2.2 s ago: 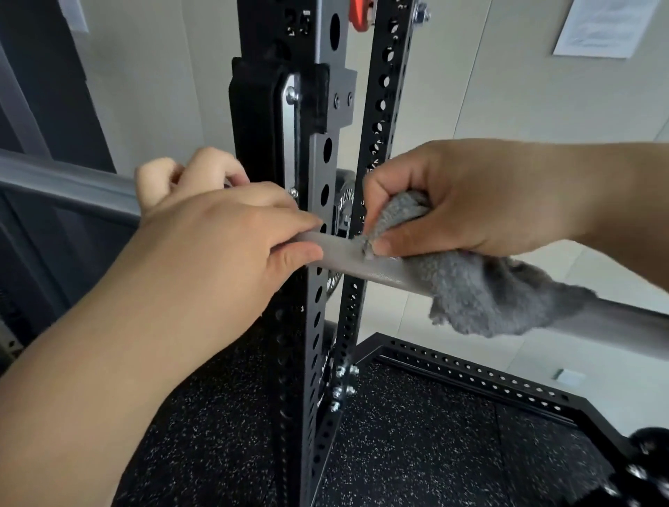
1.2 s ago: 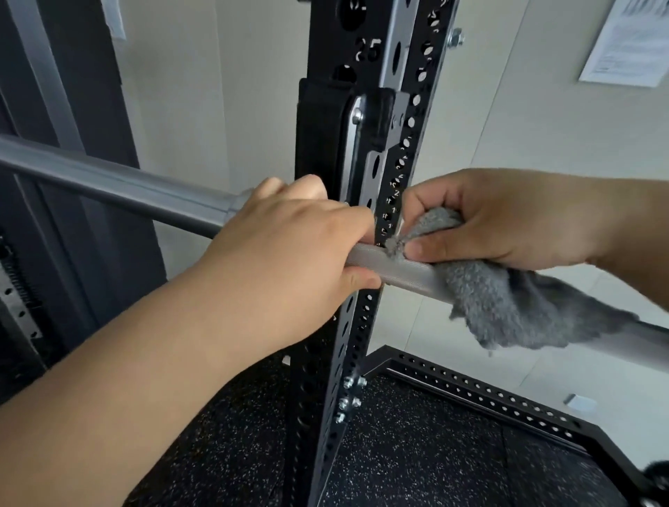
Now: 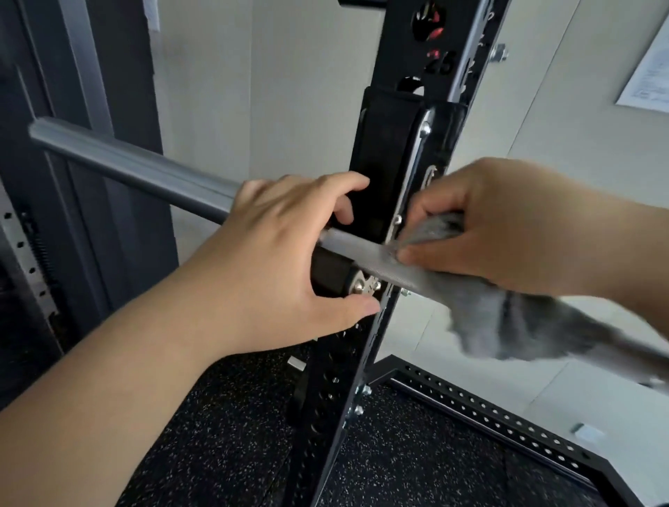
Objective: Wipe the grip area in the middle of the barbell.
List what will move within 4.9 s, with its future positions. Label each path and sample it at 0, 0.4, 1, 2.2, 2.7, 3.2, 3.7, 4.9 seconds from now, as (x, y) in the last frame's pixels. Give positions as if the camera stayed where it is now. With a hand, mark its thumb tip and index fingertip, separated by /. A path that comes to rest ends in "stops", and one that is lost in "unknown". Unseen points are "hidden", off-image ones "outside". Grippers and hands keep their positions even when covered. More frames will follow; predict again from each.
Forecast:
gray towel: (502, 317) (527, 343) (610, 335) hidden hidden hidden hidden hidden
silver barbell: (366, 254) (388, 264) (506, 310) hidden hidden hidden hidden hidden
left hand: (381, 301)/(370, 184) (381, 295)/(377, 217) (448, 306)/(436, 261) unknown
right hand: (392, 252)/(401, 252) (432, 296)/(422, 284) (596, 329)/(581, 308) unknown

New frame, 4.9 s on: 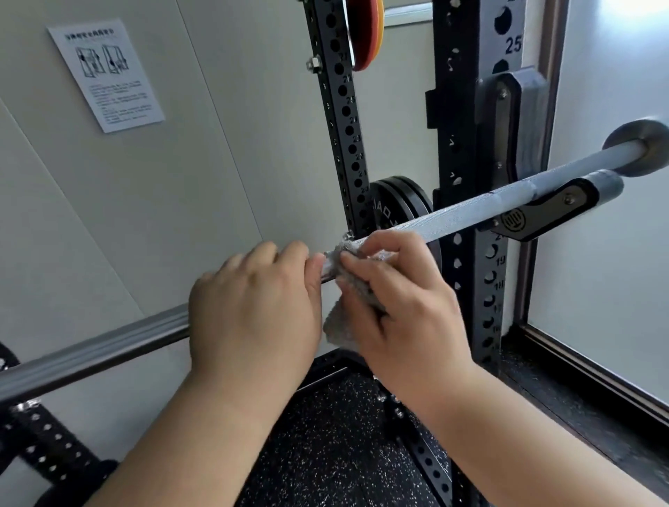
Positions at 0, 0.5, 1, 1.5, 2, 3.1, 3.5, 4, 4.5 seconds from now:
gray towel: (343, 314) (383, 308) (355, 340) (380, 278) (393, 321) (352, 331) (406, 329) (375, 334) (388, 311)
silver barbell: (327, 267) (342, 259) (334, 262) (347, 257) (350, 257) (361, 247) (352, 256) (359, 251) (414, 226)
left hand: (310, 252)/(296, 284) (297, 241)/(283, 289) (300, 240)/(288, 283) (312, 246)/(296, 285) (308, 221)/(291, 268) (308, 221)/(294, 265) (321, 257)/(311, 274) (318, 239)/(308, 275) (362, 233)/(339, 261)
right hand: (352, 272)/(350, 259) (397, 245)/(394, 225) (368, 270)/(361, 252) (378, 263)/(370, 243) (410, 241)/(406, 218) (362, 272)/(352, 256) (422, 242)/(419, 230) (391, 254)/(393, 255) (394, 247)/(387, 242)

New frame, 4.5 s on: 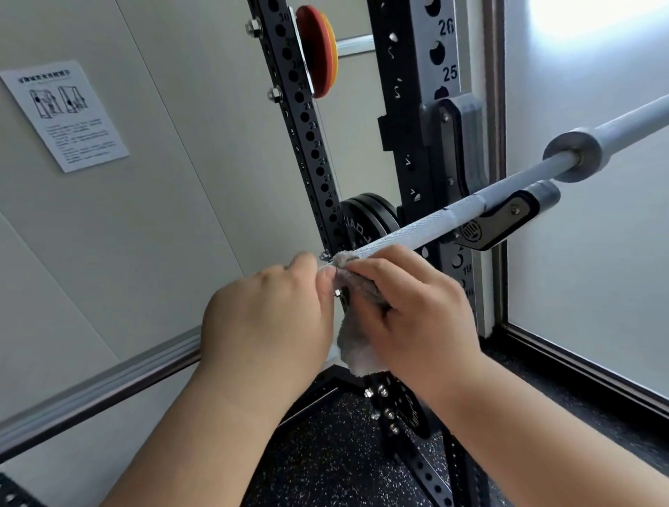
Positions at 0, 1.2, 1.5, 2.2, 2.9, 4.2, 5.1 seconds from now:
gray towel: (356, 335) (406, 283) (404, 298) (426, 294) (428, 291) (417, 300) (442, 302)
silver barbell: (371, 251) (373, 252) (365, 255) (388, 246) (401, 241) (396, 241) (409, 234)
left hand: (322, 261)/(302, 291) (409, 265)/(331, 281) (399, 251)/(331, 284) (381, 249)/(343, 271) (391, 231)/(346, 266) (364, 229)/(352, 267) (387, 221)/(351, 261)
right hand: (357, 271)/(349, 266) (415, 252)/(398, 229) (409, 253)/(391, 232) (439, 227)/(423, 208) (445, 238)/(437, 209) (425, 248)/(418, 211) (458, 226)/(441, 193)

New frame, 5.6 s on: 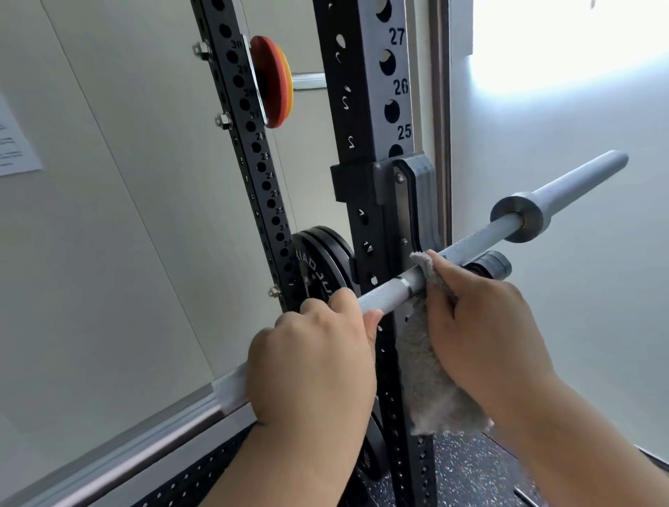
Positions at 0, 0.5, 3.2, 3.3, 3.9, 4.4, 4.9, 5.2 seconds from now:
gray towel: (423, 371) (403, 357) (542, 275) (521, 286) (501, 288) (512, 292) (524, 303) (554, 287)
silver barbell: (382, 299) (373, 298) hidden (403, 281) (403, 278) (392, 279) (396, 279) (390, 282)
left hand: (362, 308)/(334, 334) (371, 285)/(336, 336) unknown
right hand: (432, 279)/(414, 246) (417, 333)/(406, 264) (479, 224)/(477, 230) (474, 240)/(472, 246) (497, 239)/(490, 227) (503, 236)/(493, 217) (497, 233)/(478, 220) (477, 239)/(463, 239)

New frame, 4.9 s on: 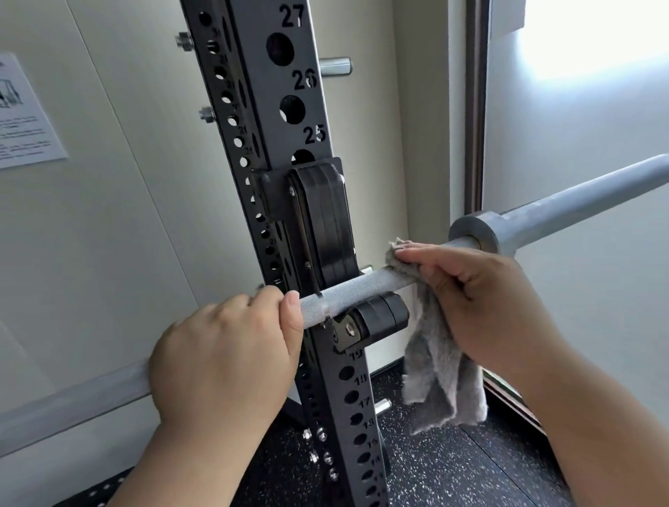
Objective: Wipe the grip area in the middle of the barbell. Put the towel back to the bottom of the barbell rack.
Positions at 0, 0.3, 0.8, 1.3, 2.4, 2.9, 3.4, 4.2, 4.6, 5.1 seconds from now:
gray towel: (437, 361) (460, 350) (466, 336) (415, 350) outside outside hidden hidden hidden hidden
silver barbell: (334, 300) (327, 301) (341, 295) (333, 294) outside stops
left hand: (277, 292)/(262, 338) (273, 288)/(262, 339) (281, 272)/(258, 326) (257, 304)/(252, 294) outside outside unknown
right hand: (423, 265)/(395, 248) (380, 273)/(351, 274) (456, 245)/(436, 231) (421, 284)/(406, 258) outside/(237, 477) outside unknown

